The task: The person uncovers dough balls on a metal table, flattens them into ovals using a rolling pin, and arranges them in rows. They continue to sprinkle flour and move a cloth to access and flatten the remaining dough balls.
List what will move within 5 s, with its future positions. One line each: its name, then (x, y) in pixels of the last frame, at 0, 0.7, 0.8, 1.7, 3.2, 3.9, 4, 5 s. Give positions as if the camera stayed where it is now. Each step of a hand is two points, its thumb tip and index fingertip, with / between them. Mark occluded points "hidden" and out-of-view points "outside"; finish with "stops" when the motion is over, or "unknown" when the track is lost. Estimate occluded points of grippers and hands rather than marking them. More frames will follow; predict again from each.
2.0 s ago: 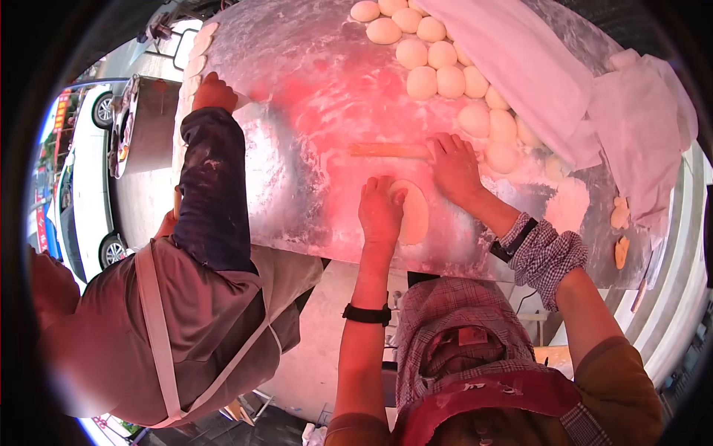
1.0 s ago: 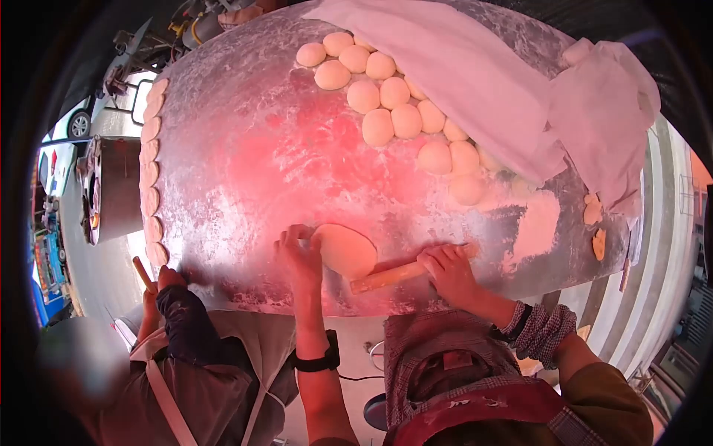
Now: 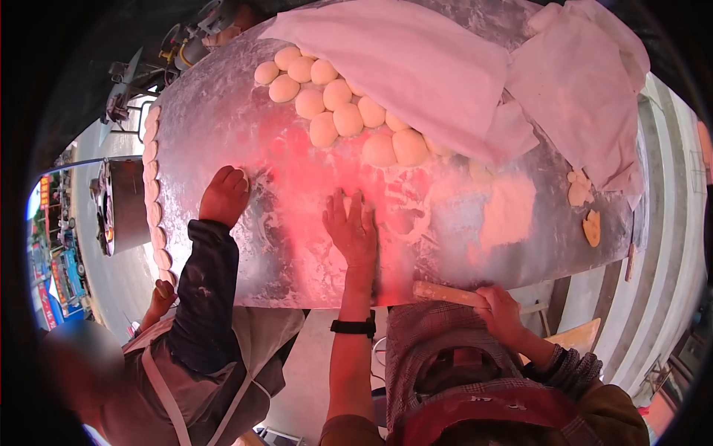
wooden rolling pin: (462, 297) (414, 266) (384, 260) (387, 249) (384, 275) (452, 294) (455, 297) (492, 292)
pale dough piece: (352, 210) (346, 245) (345, 245) (331, 247) (360, 256) (263, 179) stops
pale dough piece: (379, 152) (379, 152) (379, 152) (379, 152) (379, 152) (413, 194) (419, 212) (410, 239)
left hand: (374, 212)/(371, 194) (326, 244)/(304, 224) (303, 246)/(280, 224) (326, 260)/(317, 254) (335, 245)/(322, 233) (417, 209)/(405, 181) (421, 221)/(408, 195) (422, 242)/(414, 223)
right hand: (479, 310)/(480, 292) (437, 285)/(433, 262) (400, 269)/(392, 244) (406, 262)/(395, 241) (407, 278)/(395, 261) (471, 311)/(473, 293) (475, 311)/(476, 294) (507, 311)/(509, 293)

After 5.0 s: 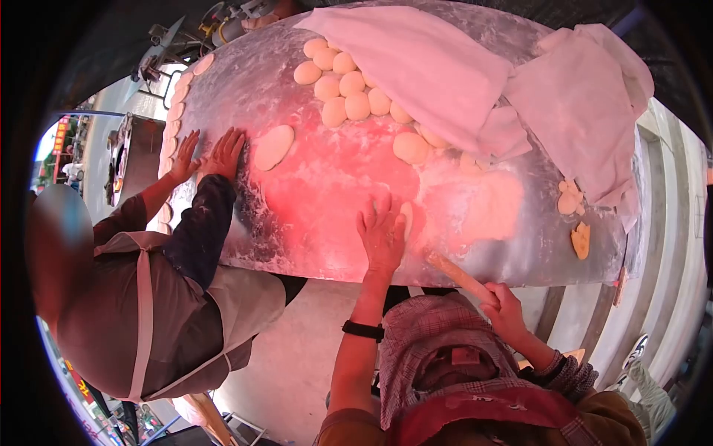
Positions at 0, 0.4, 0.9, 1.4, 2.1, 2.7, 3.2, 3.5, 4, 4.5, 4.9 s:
wooden rolling pin: (470, 284) (441, 274) (343, 213) (361, 246) (333, 199) (335, 209) (337, 170) (353, 216) (338, 197) (415, 252) (449, 270)
pale dough piece: (397, 221) (328, 214) (334, 210) (344, 229) (334, 227) (334, 233) (343, 233) (333, 239) (343, 224) (249, 140) (249, 140)
pale dough piece: (411, 147) (411, 147) (411, 147) (411, 147) (411, 147) (411, 147) (411, 147) (411, 147) (411, 147) (413, 148) (419, 201)
left hand: (407, 222)/(402, 204) (350, 212)/(335, 192) (295, 198)/(275, 186) (338, 245)/(320, 222) (302, 193)/(280, 179) (311, 206)/(280, 188) (324, 205)/(311, 190) (314, 247)/(312, 246) (316, 187)/(296, 168) (408, 149)/(399, 127) (411, 190)/(414, 167)
right hand: (484, 306)/(488, 287) (454, 295)/(458, 274) (360, 214)/(351, 188) (375, 267)/(366, 238) (332, 203)/(328, 179) (344, 205)/(337, 176) (351, 182)/(347, 163) (373, 228)/(373, 207) (340, 197)/(335, 170) (428, 265)/(430, 247) (465, 289)/(473, 275)

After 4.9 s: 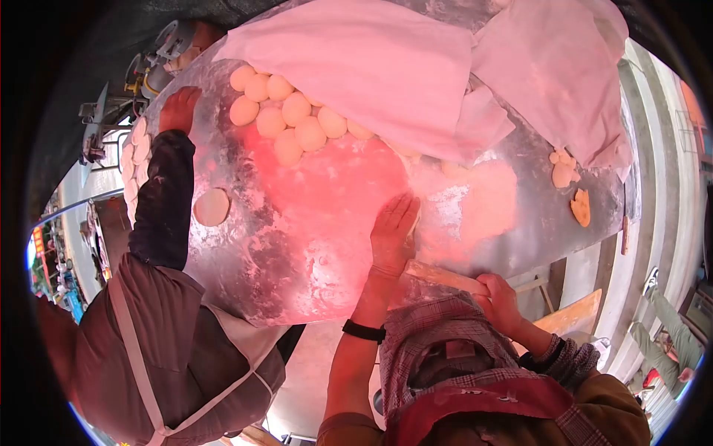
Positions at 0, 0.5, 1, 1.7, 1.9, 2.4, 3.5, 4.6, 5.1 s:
wooden rolling pin: (457, 281) (486, 280) (449, 270) (383, 277) (385, 263) (353, 251) (409, 275) (495, 272) (479, 291)
pale dough piece: (408, 217) (417, 228) (368, 241) (364, 257) (367, 262) (349, 258) (305, 247) (244, 220) (244, 220)
pale dough piece: (289, 146) (289, 146) (289, 146) (289, 146) (289, 146) (289, 146) (289, 146) (434, 197) (361, 243)
left hand: (397, 213)/(394, 190) (414, 228)/(414, 209) (379, 230)/(355, 210) (364, 286)/(335, 266) (355, 239)/(338, 225) (311, 250)/(284, 239) (287, 233)/(265, 229) (440, 202)/(440, 184) (398, 243)/(392, 223)
right hand: (477, 295)/(482, 280) (505, 294)/(508, 280) (470, 284)/(471, 267) (410, 288)/(397, 266) (408, 268)/(395, 250) (372, 254)/(358, 230) (427, 281)/(424, 265) (506, 290)/(511, 276) (491, 303)/(493, 286)

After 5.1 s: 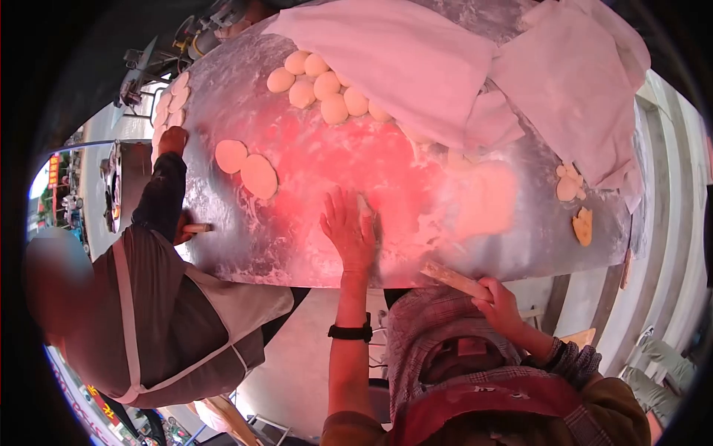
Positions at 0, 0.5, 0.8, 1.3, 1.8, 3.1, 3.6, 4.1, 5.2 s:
wooden rolling pin: (466, 285) (381, 227) (362, 194) (397, 234) (338, 197) (388, 258) (428, 270) (473, 278) (358, 189)
pale dough piece: (360, 214) (351, 214) (355, 206) (347, 218) (344, 216) (258, 159) (258, 159) (258, 159) hidden
pale dough piece: (334, 108) (334, 108) (334, 108) (334, 108) (334, 108) (341, 125) (362, 180) (424, 230) (352, 209)
left hand: (394, 219)/(392, 199) (307, 220)/(294, 203) (322, 188)/(304, 169) (327, 222)/(316, 214) (307, 186)/(283, 169) (351, 132)/(339, 110) (373, 176)/(360, 154) (431, 230)/(429, 210) (322, 186)/(301, 168)
right hand: (476, 300)/(480, 284) (398, 238)/(392, 214) (357, 185)/(356, 151) (406, 250)/(399, 226) (335, 194)/(329, 159) (411, 270)/(408, 255) (448, 285)/(449, 269) (491, 300)/(494, 284) (364, 191)/(359, 157)

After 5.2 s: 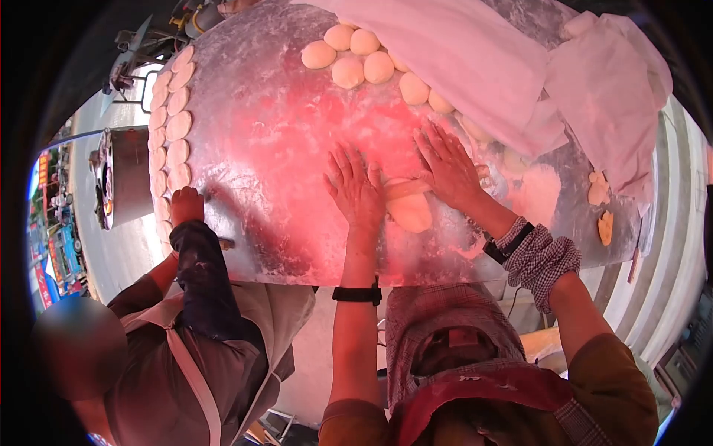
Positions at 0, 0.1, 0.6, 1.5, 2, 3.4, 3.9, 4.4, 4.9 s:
wooden rolling pin: (421, 185) (433, 214) (491, 268) (471, 241) (443, 240) (489, 267) (521, 269) (546, 282) (533, 263)
pale dough piece: (408, 205) (414, 220) (420, 236) hidden hidden hidden hidden hidden hidden
pale dough piece: (348, 72) (348, 72) (348, 72) (419, 225) (423, 227) (287, 103) stops
pale dough piece: (379, 67) (379, 67) (379, 67) (379, 67) (379, 67) (391, 117) (461, 186) (491, 214) (469, 222)
left hand: (381, 180)/(353, 158) (401, 217)/(373, 188) (424, 229)/(409, 214) (402, 237)/(387, 223) (424, 256)/(395, 224) (403, 117)/(381, 92) (465, 197)/(461, 178) (494, 218)/(494, 200) (474, 221)/(463, 199)
right hand: (425, 187)/(423, 151) (439, 222)/(435, 187) (504, 269)/(500, 254) (481, 253)/(482, 231) (448, 260)/(449, 223) (506, 287)/(512, 272) (533, 295)/(539, 282) (554, 305)/(559, 292) (546, 285)/(550, 269)

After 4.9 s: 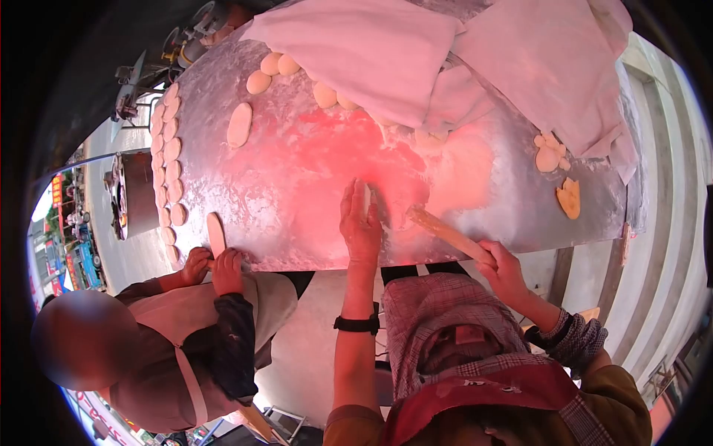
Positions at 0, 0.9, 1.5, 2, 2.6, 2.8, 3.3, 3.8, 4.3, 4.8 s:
wooden rolling pin: (459, 241) (380, 231) (352, 217) (351, 232) (407, 227) (431, 235) (452, 235) (460, 239) (485, 232) (458, 231)
pale dough piece: (364, 201) (344, 213) (303, 212) (291, 212) (230, 162) (230, 162) (230, 162) hidden hidden hidden
pale dough piece: hidden (384, 115) (384, 115) (384, 115) (384, 115) (385, 111) (385, 136) (378, 200) (433, 190) (366, 198)
left hand: (383, 201)/(367, 181) (356, 229)/(340, 211) (304, 224)/(281, 217) (345, 261)/(314, 240) (308, 159)/(292, 140) (391, 110)/(370, 91) (387, 141)/(369, 130) (387, 199)/(373, 177) (442, 193)/(440, 168) (360, 190)/(351, 176)
right hand: (478, 265)/(482, 246) (393, 247)/(384, 217) (369, 220)/(355, 200) (377, 257)/(358, 221) (427, 234)/(424, 215) (454, 245)/(453, 227) (470, 252)/(474, 236) (476, 260)/(482, 244) (497, 260)/(506, 246) (471, 251)/(478, 235)

